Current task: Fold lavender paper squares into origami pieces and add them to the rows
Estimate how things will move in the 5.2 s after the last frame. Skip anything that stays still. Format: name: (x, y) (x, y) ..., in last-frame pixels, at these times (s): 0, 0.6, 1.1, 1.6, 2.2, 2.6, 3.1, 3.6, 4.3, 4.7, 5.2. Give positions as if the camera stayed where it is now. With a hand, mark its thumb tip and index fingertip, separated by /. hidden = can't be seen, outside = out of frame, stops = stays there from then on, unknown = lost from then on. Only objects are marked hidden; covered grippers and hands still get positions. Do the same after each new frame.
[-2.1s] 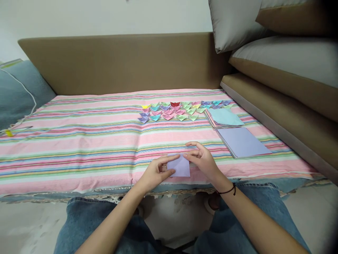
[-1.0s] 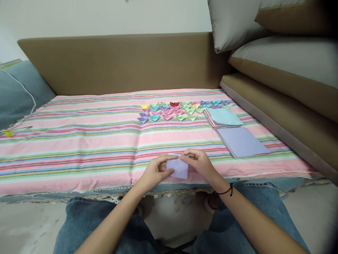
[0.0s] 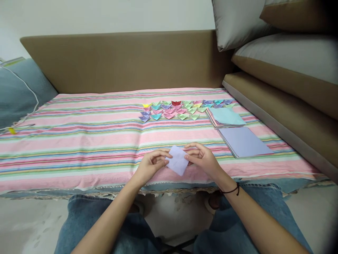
folded lavender origami paper: (178, 160) (177, 160) (177, 162) (177, 163) (173, 167) (175, 168) (175, 167) (176, 168) (174, 168) (174, 166) (174, 165)
left hand: (171, 162)/(172, 157) (169, 158)/(170, 159) (172, 160)/(167, 162) (172, 159)/(168, 161) (172, 160)/(169, 160) (174, 160)/(169, 162) (173, 160)/(170, 159) (175, 165)/(175, 156) (177, 167)/(176, 157) (177, 165)/(166, 155) (176, 163)/(161, 156)
right hand: (185, 156)/(183, 150) (186, 165)/(182, 156) (182, 157)/(186, 158) (183, 158)/(186, 157) (178, 166)/(181, 162) (179, 161)/(182, 162) (179, 162)/(187, 159) (179, 161)/(187, 155) (179, 160)/(184, 157) (179, 160)/(184, 156) (178, 162)/(182, 153)

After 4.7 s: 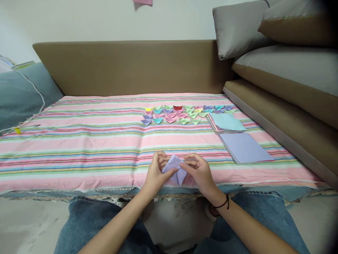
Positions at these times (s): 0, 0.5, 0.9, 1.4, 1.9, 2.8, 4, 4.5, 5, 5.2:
folded lavender origami paper: (175, 170) (175, 169) (177, 168) (177, 168) (181, 166) (178, 158) (177, 164) stops
left hand: (179, 169)/(167, 159) (178, 167)/(163, 159) (177, 166)/(163, 158) (177, 167)/(162, 158) (174, 167)/(162, 157) (167, 158)/(161, 153) (168, 166)/(172, 161) (168, 167)/(172, 160) (172, 165)/(175, 157) (173, 168)/(178, 162)
right hand: (181, 164)/(186, 160) (179, 166)/(184, 158) (180, 166)/(186, 156) (179, 166)/(187, 154) (180, 166)/(186, 153) (189, 158)/(187, 156) (189, 163)/(184, 165) (189, 165)/(181, 167) (187, 167)/(179, 169) (186, 166)/(179, 170)

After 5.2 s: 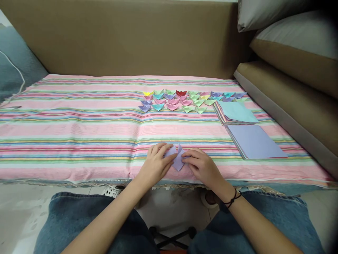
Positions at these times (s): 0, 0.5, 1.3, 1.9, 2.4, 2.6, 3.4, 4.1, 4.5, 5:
folded lavender origami paper: (177, 157) (177, 155) (177, 155) (177, 155) (176, 156) (177, 156) (177, 157) (179, 156) (180, 163) (180, 168)
left hand: (172, 162)/(179, 155) (173, 169)/(179, 162) (174, 174)/(179, 166) (178, 184)/(179, 166) (177, 185)/(179, 167) (173, 182)/(178, 165) (169, 163)/(169, 160) (172, 157)/(173, 158) (176, 158)/(171, 150) (177, 163)/(182, 153)
right hand: (188, 160)/(180, 164) (186, 164)/(179, 163) (184, 166)/(178, 165) (184, 171)/(177, 166) (187, 173)/(180, 164) (188, 174)/(180, 165) (185, 166)/(181, 161) (185, 159)/(184, 159) (183, 159)/(184, 159) (183, 164)/(181, 163)

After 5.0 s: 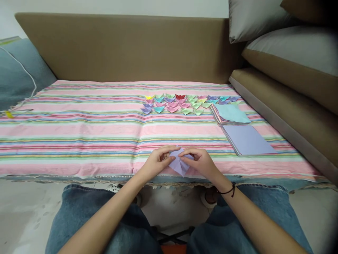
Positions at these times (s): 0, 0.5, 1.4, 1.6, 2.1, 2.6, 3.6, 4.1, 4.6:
folded lavender origami paper: (180, 162) (182, 156) (181, 156) (181, 156) (177, 161) (177, 161) (182, 149) (175, 152) (174, 157)
left hand: (177, 157)/(181, 149) (178, 166)/(179, 157) (177, 158)/(177, 155) (177, 159)/(177, 149) (178, 160)/(177, 157) (174, 154)/(173, 152) (173, 152)/(175, 149) (173, 153)/(171, 149) (171, 153)/(169, 150)
right hand: (181, 158)/(180, 158) (185, 153)/(183, 151) (184, 155)/(183, 152) (183, 155)/(183, 152) (179, 163)/(177, 164) (181, 157)/(181, 160) (189, 153)/(186, 152) (185, 158)/(179, 151) (182, 164)/(175, 158)

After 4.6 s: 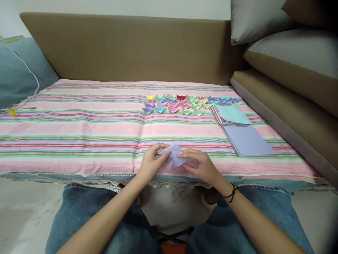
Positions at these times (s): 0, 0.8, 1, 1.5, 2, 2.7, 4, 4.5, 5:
folded lavender origami paper: (175, 156) (181, 156) (183, 158) (186, 160) (186, 161) (186, 160) (184, 162) stops
left hand: (172, 152)/(170, 149) (178, 164)/(179, 158) (180, 163)/(180, 161) (179, 158)/(177, 160) (180, 159)/(175, 161) (179, 159)/(174, 161) (183, 164)/(172, 153) stops
right hand: (183, 163)/(176, 157) (185, 158)/(189, 151) (185, 158)/(186, 147) (185, 155)/(190, 152) (182, 157)/(186, 158) (184, 155)/(193, 152) (183, 157)/(191, 151) stops

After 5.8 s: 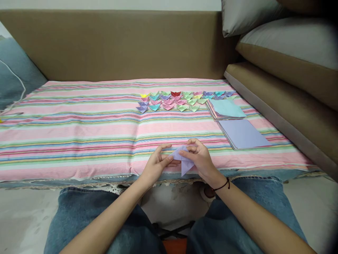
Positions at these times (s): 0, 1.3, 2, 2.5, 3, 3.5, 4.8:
folded lavender origami paper: (182, 158) (181, 162) (182, 161) (182, 163) (183, 163) (185, 166) (172, 156)
left hand: (177, 157)/(173, 146) (177, 161)/(175, 151) (175, 160)/(180, 150) (175, 159)/(180, 151) (177, 162)/(182, 153) (177, 165)/(181, 165) (167, 150)/(158, 149)
right hand: (181, 151)/(188, 145) (179, 153)/(180, 152) (179, 151)/(178, 150) (179, 152)/(179, 151) (182, 151)/(182, 153) (179, 152)/(178, 156) (183, 155)/(179, 152)

